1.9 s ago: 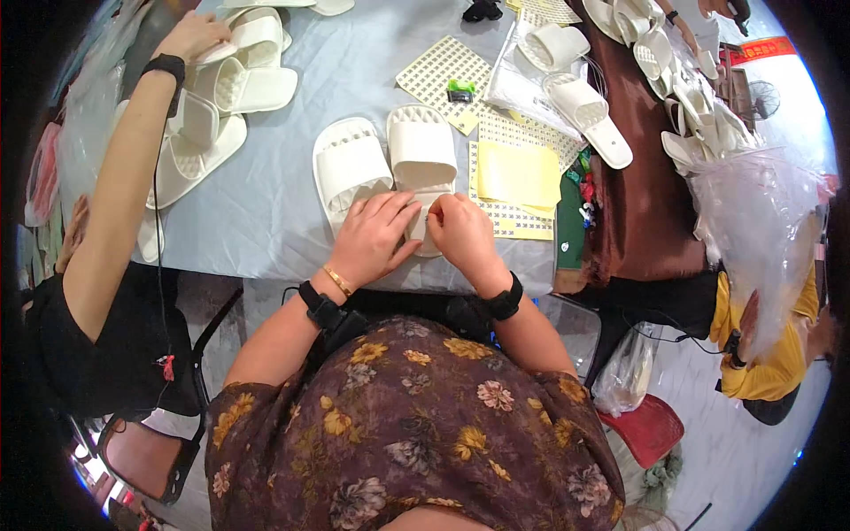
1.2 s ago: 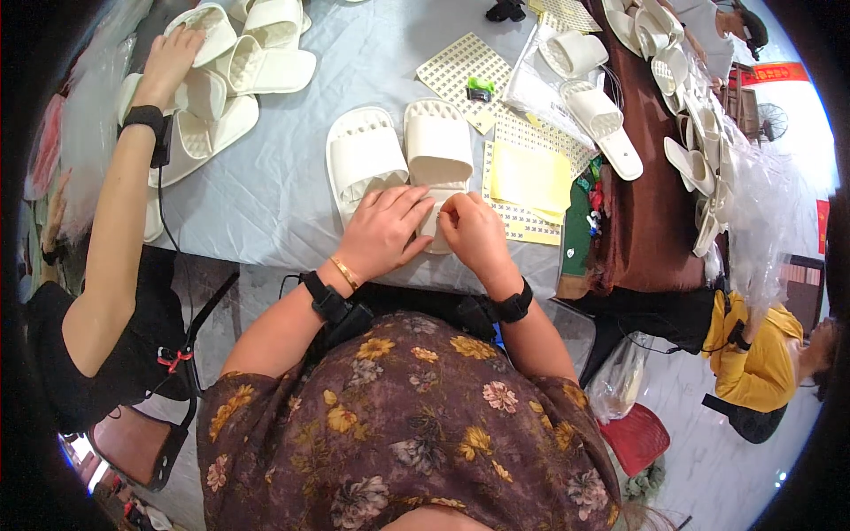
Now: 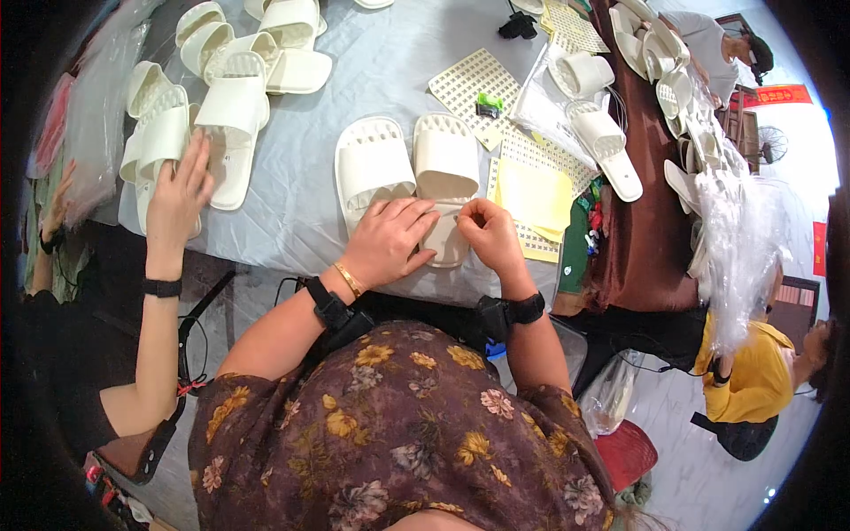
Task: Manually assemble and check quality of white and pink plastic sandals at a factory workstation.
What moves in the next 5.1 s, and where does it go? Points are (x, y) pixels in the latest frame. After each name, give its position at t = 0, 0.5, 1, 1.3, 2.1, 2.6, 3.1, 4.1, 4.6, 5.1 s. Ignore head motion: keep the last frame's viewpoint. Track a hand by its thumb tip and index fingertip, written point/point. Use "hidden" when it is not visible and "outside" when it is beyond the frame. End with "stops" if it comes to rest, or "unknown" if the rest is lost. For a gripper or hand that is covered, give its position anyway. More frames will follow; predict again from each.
pair of white sandals: (410, 179) (410, 179) (410, 179) (410, 179) (383, 155) (257, 31) (269, 37) stops
pair of white sandals: hidden hidden hidden hidden (708, 255) (708, 255) (708, 255) (694, 243) (679, 163) (407, 197)
left hand: (430, 251)/(435, 215) (429, 251)/(434, 214) (432, 252)/(437, 215) (421, 248)/(424, 214) (418, 186)/(382, 140) (287, 107)/(277, 78) (361, 228)/(356, 196) (365, 231)/(358, 200) (362, 209)/(353, 168) (339, 217)/(328, 158)
right hand: (457, 220)/(459, 220) (452, 209)/(458, 210) (458, 205)/(468, 204) (451, 210)/(457, 207) (475, 222)/(479, 220) (525, 204)/(526, 199) (659, 206)/(662, 202) (680, 248)/(681, 244) (697, 266)/(691, 219) (489, 177)/(476, 169)

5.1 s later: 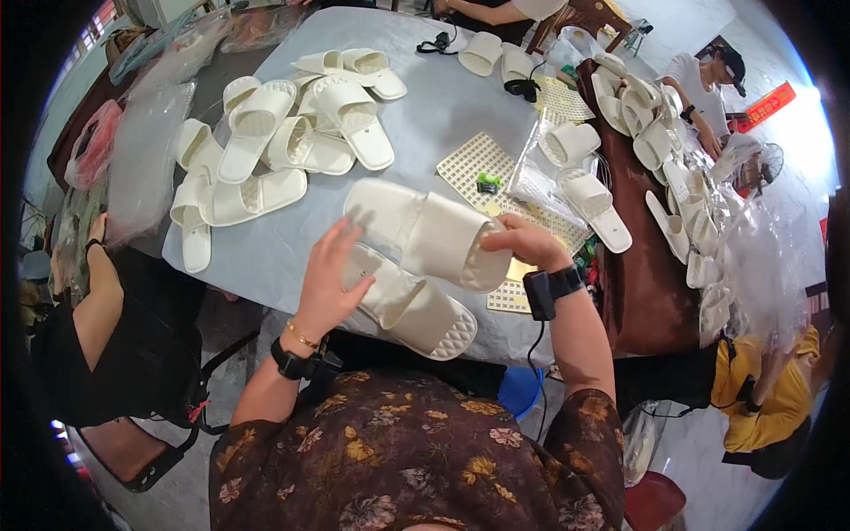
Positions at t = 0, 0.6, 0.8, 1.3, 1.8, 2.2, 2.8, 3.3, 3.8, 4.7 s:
pair of white sandals: (418, 263) (421, 284) (410, 269) (389, 254) stops
small size sticker: (364, 271) (354, 280) (354, 280) (354, 280) hidden hidden hidden hidden (524, 266) (522, 265)
left hand: (362, 277)/(354, 227) (419, 290)/(446, 272) (406, 267)/(422, 245) (388, 268)/(374, 234) (391, 345)/(387, 297) (398, 345)/(391, 298) (397, 343)/(386, 297) (398, 344)/(388, 298) (408, 326)/(395, 289) (407, 319)/(399, 285)
right hand: (485, 243)/(477, 239) (485, 273)/(488, 247) (500, 255)/(505, 234) (411, 309)/(407, 294) (409, 318)/(405, 311) (408, 319)/(412, 310) (406, 321)/(411, 316) (404, 318)/(409, 311) (526, 266)/(526, 267) (526, 260)/(528, 258)

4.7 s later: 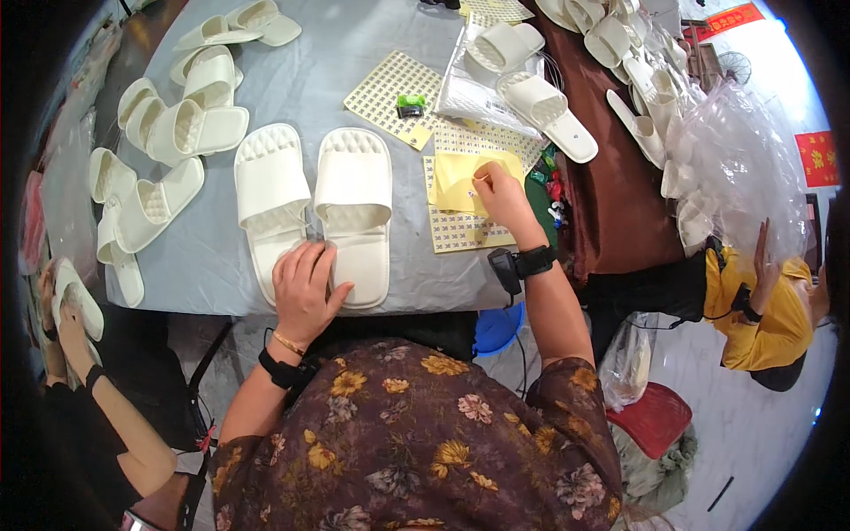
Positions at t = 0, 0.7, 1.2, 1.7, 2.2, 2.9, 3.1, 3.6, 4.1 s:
pair of white sandals: (313, 212) (313, 212) (316, 204) (310, 191) stops
small size sticker: (473, 190) (471, 193) (462, 193) (452, 193) (442, 193) stops
left hand: (350, 284)/(330, 248) (367, 304)/(341, 245) (370, 283)/(345, 227) (364, 278)/(340, 227) (363, 278)/(339, 227) (363, 277)/(340, 226) stops
right hand: (476, 184)/(479, 181) (477, 198)/(477, 195) (403, 243)/(405, 222) (419, 220)/(424, 195) (470, 217)/(487, 195) (490, 201)/(501, 191) (501, 192)/(502, 191) (461, 190)/(466, 184) (446, 188)/(449, 188)

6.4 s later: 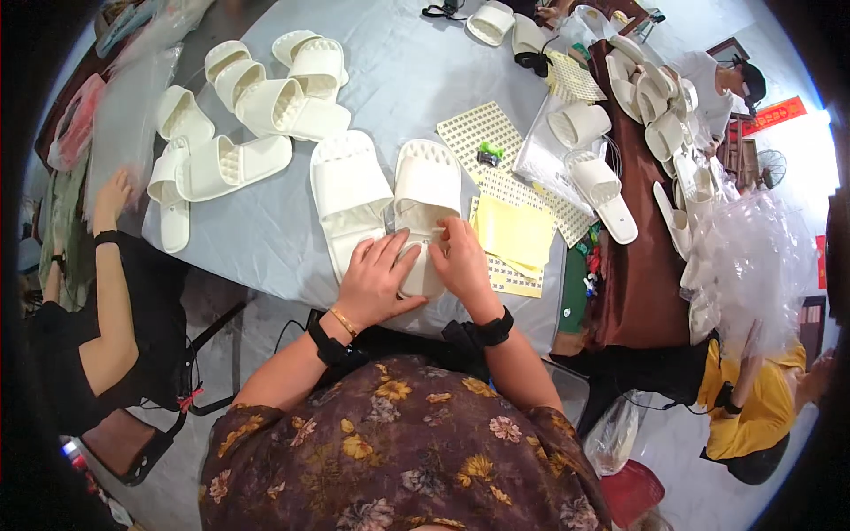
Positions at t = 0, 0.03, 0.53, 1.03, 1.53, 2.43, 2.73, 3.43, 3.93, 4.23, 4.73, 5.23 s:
pair of white sandals: (390, 210) (390, 210) (389, 213) (390, 217) (366, 135) (62, 237) stops
bunch of clear plastic bags: (757, 265) (757, 265) (757, 265) (757, 265) (757, 265) (645, 271) (674, 300) (746, 300) (650, 178) outside hidden (165, 25)
left hand: (423, 296)/(415, 247) (423, 296)/(415, 247) (416, 253)/(398, 220) (427, 242)/(396, 205) (370, 185)/(341, 140) (598, 284)/(576, 279) (581, 312)/(603, 292) (550, 309)/(538, 256) (469, 197)/(458, 177) (329, 20)/(310, 22) (128, 34)/(124, 25) (207, 90)/(209, 81)
right hand: (434, 243)/(443, 224) (436, 245)/(444, 225) (475, 272)/(476, 262) (476, 276)/(475, 267) (502, 294)/(506, 281) (578, 307)/(571, 285) (566, 311)/(565, 286) (506, 283)/(530, 252) (448, 257)/(484, 208) (482, 245)/(510, 199) (497, 237)/(501, 215) (495, 248)/(495, 235)

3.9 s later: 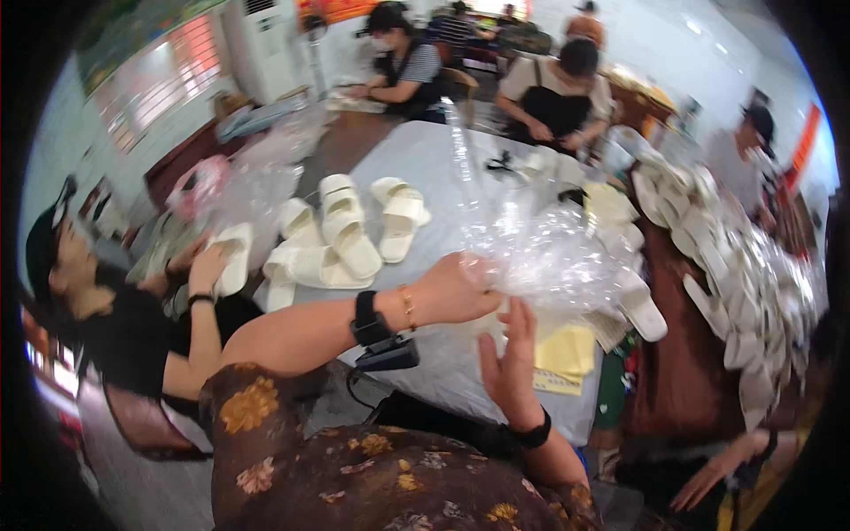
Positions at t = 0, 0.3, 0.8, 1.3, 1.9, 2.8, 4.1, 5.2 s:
bunch of clear plastic bags: (538, 246) (461, 171) (285, 99) (310, 160) (368, 90) (327, 117) (377, 157) (377, 157)
left hand: (494, 295)/(490, 284) (411, 188)/(401, 187) (279, 152)/(275, 143) (326, 211)/(327, 205) (358, 146)/(361, 136) (317, 159)/(318, 156) (386, 304)/(389, 277) (419, 365)/(417, 350)
right hand: (483, 340)/(505, 304) (511, 335)/(527, 299) (534, 340)/(536, 322) (536, 353)/(535, 341) (541, 360)/(542, 350) (535, 360)/(534, 352) (649, 357)/(655, 352) (712, 308)/(737, 301)

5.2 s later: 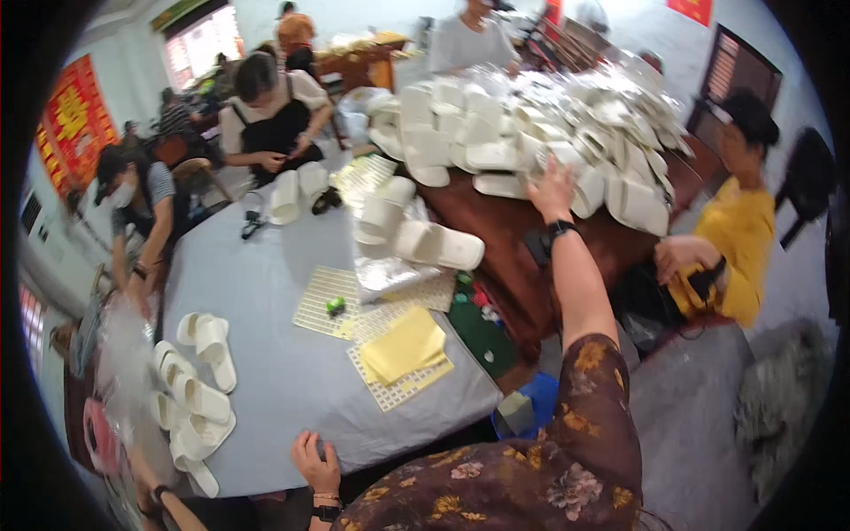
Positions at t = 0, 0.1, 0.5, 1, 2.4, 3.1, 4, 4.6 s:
pair of white sandals: (511, 158) (511, 158) (525, 163) (546, 259) (594, 151) (318, 401) (338, 405) (318, 400)
left hand: (327, 443)/(314, 434) (330, 444)/(316, 435) (341, 446)/(328, 437) (337, 441)/(324, 431) (333, 440)/(323, 427) (314, 428)/(304, 402) (310, 431)/(286, 409) (362, 425)/(346, 404)
right hand: (539, 187)/(561, 161) (536, 186)/(548, 155) (543, 177)/(544, 170) (563, 239)/(560, 229) (628, 158)/(618, 147) (373, 392)/(355, 368) (379, 392)/(376, 371) (361, 399)/(357, 393)

